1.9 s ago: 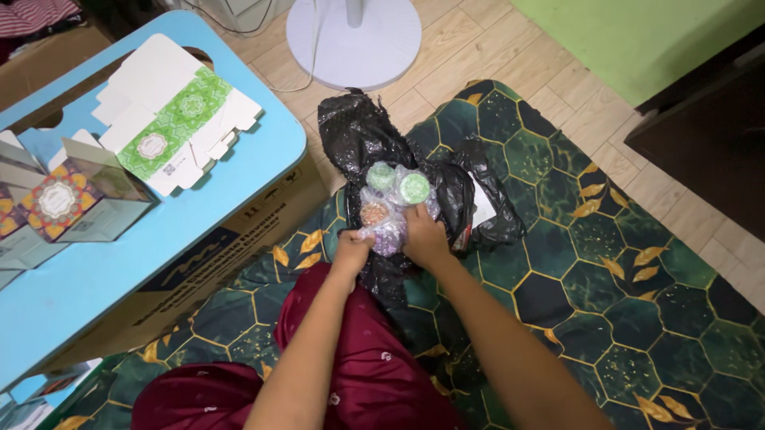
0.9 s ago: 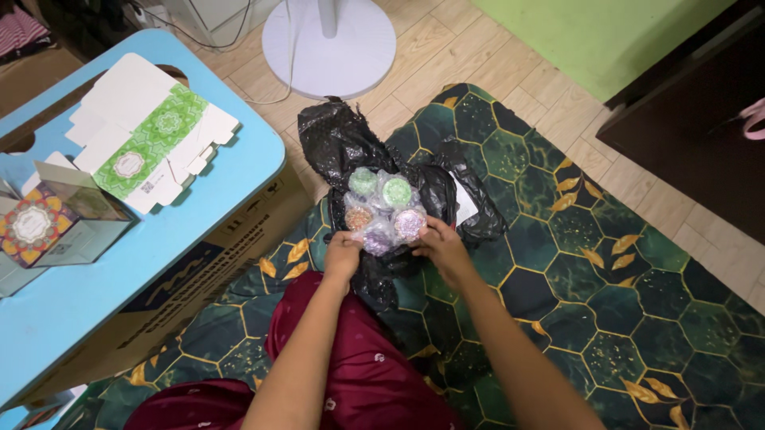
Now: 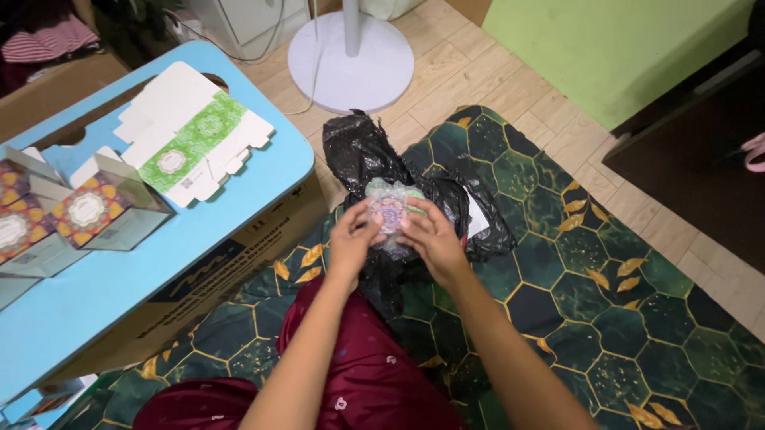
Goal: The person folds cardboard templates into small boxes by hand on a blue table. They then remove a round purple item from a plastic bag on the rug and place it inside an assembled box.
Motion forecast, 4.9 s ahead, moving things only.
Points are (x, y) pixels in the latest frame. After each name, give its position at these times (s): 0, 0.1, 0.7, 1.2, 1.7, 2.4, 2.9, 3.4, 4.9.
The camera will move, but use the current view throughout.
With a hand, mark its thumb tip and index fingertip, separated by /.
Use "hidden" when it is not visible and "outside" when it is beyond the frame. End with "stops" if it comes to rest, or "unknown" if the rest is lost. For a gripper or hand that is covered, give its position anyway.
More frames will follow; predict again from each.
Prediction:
round purple patterned tin: (390, 213) (378, 209) (192, 234) (126, 267) (98, 281) (131, 275) (135, 266) (88, 270) (50, 293)
clear bubble wrap piece: (390, 208) (378, 203) (189, 226) (120, 263) (88, 276) (130, 270) (130, 258) (83, 264) (45, 282)
left hand: (378, 218)/(373, 199) (365, 212)/(358, 193) (149, 247)/(134, 230) (78, 307)/(74, 276) (71, 308)/(36, 292) (56, 287)/(118, 255) (114, 278)/(131, 250) (55, 289)/(80, 256) (11, 289)/(72, 257)
right hand: (407, 225)/(407, 202) (399, 211)/(396, 196) (210, 209)/(199, 207) (134, 242)/(135, 235) (138, 241)/(143, 244) (151, 261)/(148, 241) (161, 234)/(165, 237) (125, 250)/(124, 252) (88, 238)/(95, 241)

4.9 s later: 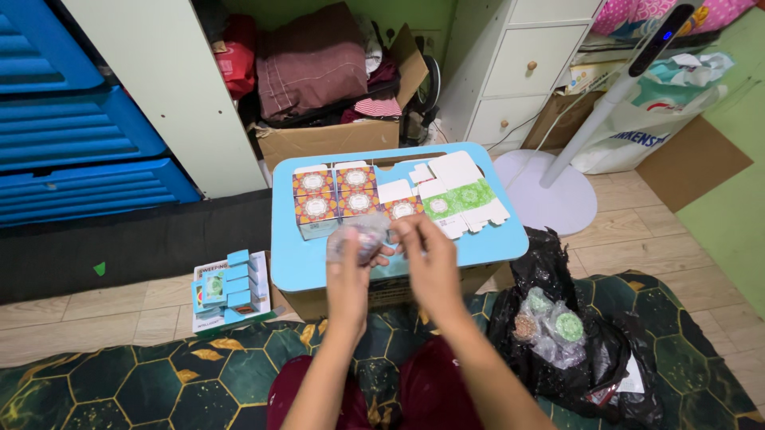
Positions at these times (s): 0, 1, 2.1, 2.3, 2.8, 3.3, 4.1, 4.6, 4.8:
round purple patterned tin: (359, 242) (374, 240) (380, 246) (380, 243) (372, 239) (373, 241) (368, 238) (377, 238) (377, 237)
clear bubble wrap piece: (361, 235) (374, 230) (384, 237) (384, 235) (373, 232) (377, 233) (368, 227) (378, 230) (379, 229)
left hand: (350, 230)/(370, 229) (380, 233)/(386, 216) (403, 248)/(377, 210) (394, 237)/(384, 211) (371, 233)/(370, 211) (389, 238)/(373, 212) (341, 218)/(372, 207) (396, 236)/(377, 214) (400, 235)/(382, 218)
right hand: (401, 224)/(396, 227) (397, 241)/(396, 223) (404, 241)/(409, 237) (405, 239)/(416, 231) (406, 235)/(397, 237) (396, 245)/(408, 239) (395, 229)/(390, 220) (403, 236)/(410, 228) (405, 234)/(415, 228)

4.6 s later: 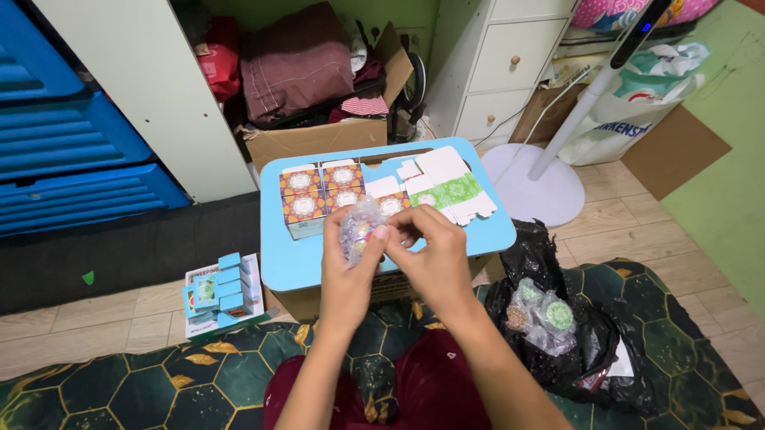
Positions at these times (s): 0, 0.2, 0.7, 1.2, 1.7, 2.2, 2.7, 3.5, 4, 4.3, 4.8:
round purple patterned tin: (361, 235) (362, 234) (365, 238) (362, 241) (354, 251) (357, 245) (356, 256) (358, 256) (367, 261) (351, 237) (362, 246)
clear bubble wrap piece: (362, 227) (363, 226) (366, 227) (363, 230) (353, 237) (365, 234) (359, 240) (362, 235) (370, 242) (348, 224) (365, 232)
left hand: (380, 232)/(361, 211) (384, 231)/(366, 216) (386, 237)/(366, 219) (380, 238)/(368, 217) (353, 236)/(365, 226) (381, 242)/(369, 225) (363, 243)/(374, 239) (357, 246)/(372, 240) (340, 229)/(375, 251) (321, 224)/(334, 223) (380, 257)/(372, 232)
right hand: (387, 232)/(393, 224) (389, 230)/(399, 223) (384, 235)/(398, 221) (388, 227)/(394, 219) (380, 240)/(380, 227) (386, 228)/(397, 221) (395, 234)/(392, 220) (395, 227)/(387, 208) (373, 214)/(370, 227) (368, 226)/(370, 230) (378, 227)/(386, 235)

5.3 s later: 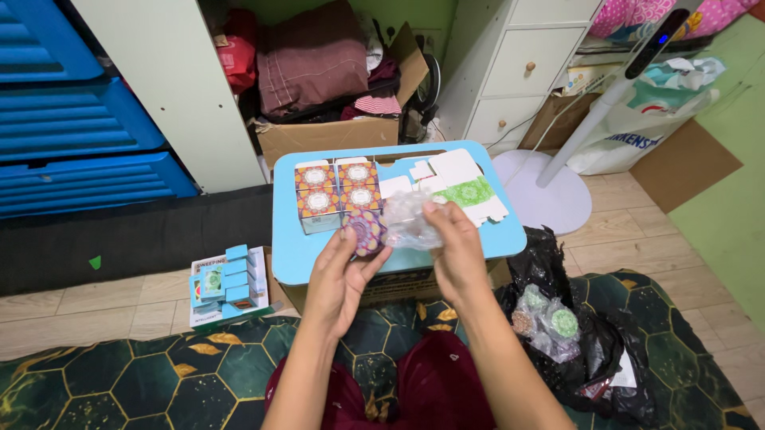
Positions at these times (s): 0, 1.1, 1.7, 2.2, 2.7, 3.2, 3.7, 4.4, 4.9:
round purple patterned tin: (362, 232) (366, 251) (377, 253) (378, 257) (382, 250) (385, 247) (383, 255) (382, 257) (377, 245)
clear bubble wrap piece: (410, 221) (421, 256) (409, 264) (411, 263) (407, 262) (410, 254) (406, 259) (407, 259) (395, 252)
left hand: (348, 230)/(366, 217) (334, 231)/(372, 228) (341, 236)/(371, 237) (350, 236)/(372, 241) (353, 232)/(376, 242) (353, 231)/(383, 234) (354, 239)/(378, 243) stops
right hand: (432, 204)/(437, 211) (404, 242)/(415, 219) (368, 275)/(383, 234) (369, 282)/(381, 239) (374, 263)/(390, 237) (373, 261)/(397, 229) (369, 272)/(393, 240) (370, 276)/(391, 241) (367, 248)/(383, 233)

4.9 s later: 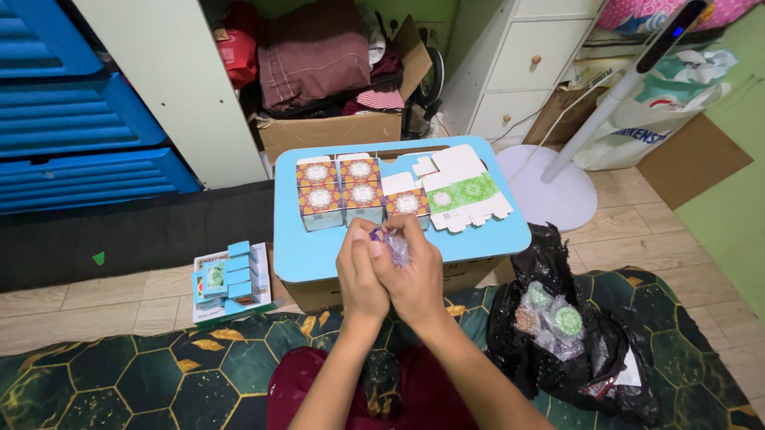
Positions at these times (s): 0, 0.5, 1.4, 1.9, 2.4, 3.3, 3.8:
round purple patterned tin: (380, 241) (363, 240) (355, 231) (350, 226) (325, 223) (334, 223) (337, 230)
clear bubble wrap piece: (398, 248) (377, 242) (371, 234) (368, 230) (367, 234) stops
left hand: (357, 232)/(379, 242) (346, 234)/(363, 236) (349, 221)/(351, 225) (334, 223)/(346, 235) (311, 220)/(322, 222) (351, 233)/(328, 205) (330, 232)/(337, 228)
right hand: (370, 244)/(386, 229) (348, 242)/(368, 224) (363, 219)/(367, 228) (348, 221)/(359, 225) (326, 226)/(327, 208) (351, 241)/(366, 211) (340, 223)/(346, 223)

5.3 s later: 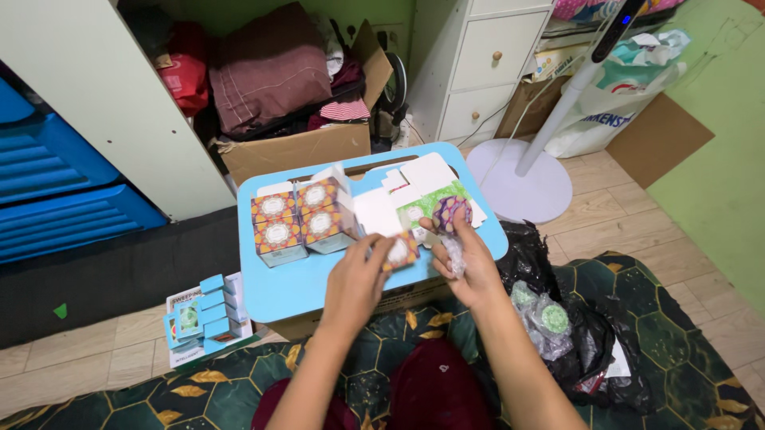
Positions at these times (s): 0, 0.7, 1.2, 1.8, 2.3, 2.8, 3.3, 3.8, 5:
round purple patterned tin: (452, 215) (419, 221) (396, 245) (390, 252) (390, 252) (390, 252) (390, 252) (390, 252) hidden
clear bubble wrap piece: (452, 253) (428, 271) (414, 230) hidden hidden (432, 246) hidden hidden hidden
orange and purple patterned small box: (393, 248) (396, 270) (393, 257) (393, 258) (392, 260) (394, 260) (392, 256) stops
left hand: (387, 275)/(390, 238) (389, 291)/(391, 263) (371, 292)/(385, 272) (373, 291)/(387, 273) (369, 292)/(385, 267) (385, 275)/(377, 246) (380, 277)/(387, 249) (369, 279)/(381, 255) (371, 278)/(379, 252)
right hand: (462, 211)/(438, 220) (412, 221)/(417, 212) (396, 259)/(400, 228) (407, 237)/(399, 234) (400, 242)/(391, 230) (412, 247)/(418, 234) (397, 261)/(399, 241) (400, 265)/(396, 247) (436, 256)/(395, 241)

